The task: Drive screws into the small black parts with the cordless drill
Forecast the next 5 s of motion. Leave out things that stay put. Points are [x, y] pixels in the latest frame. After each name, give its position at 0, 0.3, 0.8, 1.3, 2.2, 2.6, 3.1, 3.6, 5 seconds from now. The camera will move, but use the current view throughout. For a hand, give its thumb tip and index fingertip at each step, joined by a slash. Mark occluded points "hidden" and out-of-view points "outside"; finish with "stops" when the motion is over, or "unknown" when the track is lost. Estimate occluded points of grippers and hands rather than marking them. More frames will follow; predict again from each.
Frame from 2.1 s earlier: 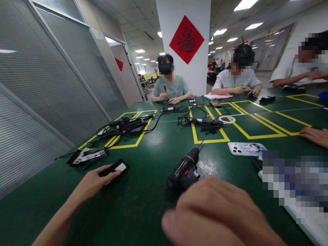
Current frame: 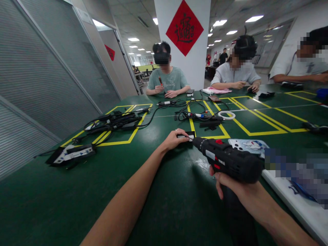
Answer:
left hand: [189, 140]/[189, 137] [189, 140]/[190, 137] [189, 140]/[189, 136] [187, 140]/[187, 130] [186, 140]/[187, 130] [187, 140]/[187, 130] [186, 141]/[187, 130] [187, 140]/[187, 130] [186, 140]/[188, 135]
right hand: [215, 172]/[209, 172] [215, 172]/[211, 178] [209, 172]/[207, 178] [213, 174]/[207, 170] [212, 172]/[208, 174] stops

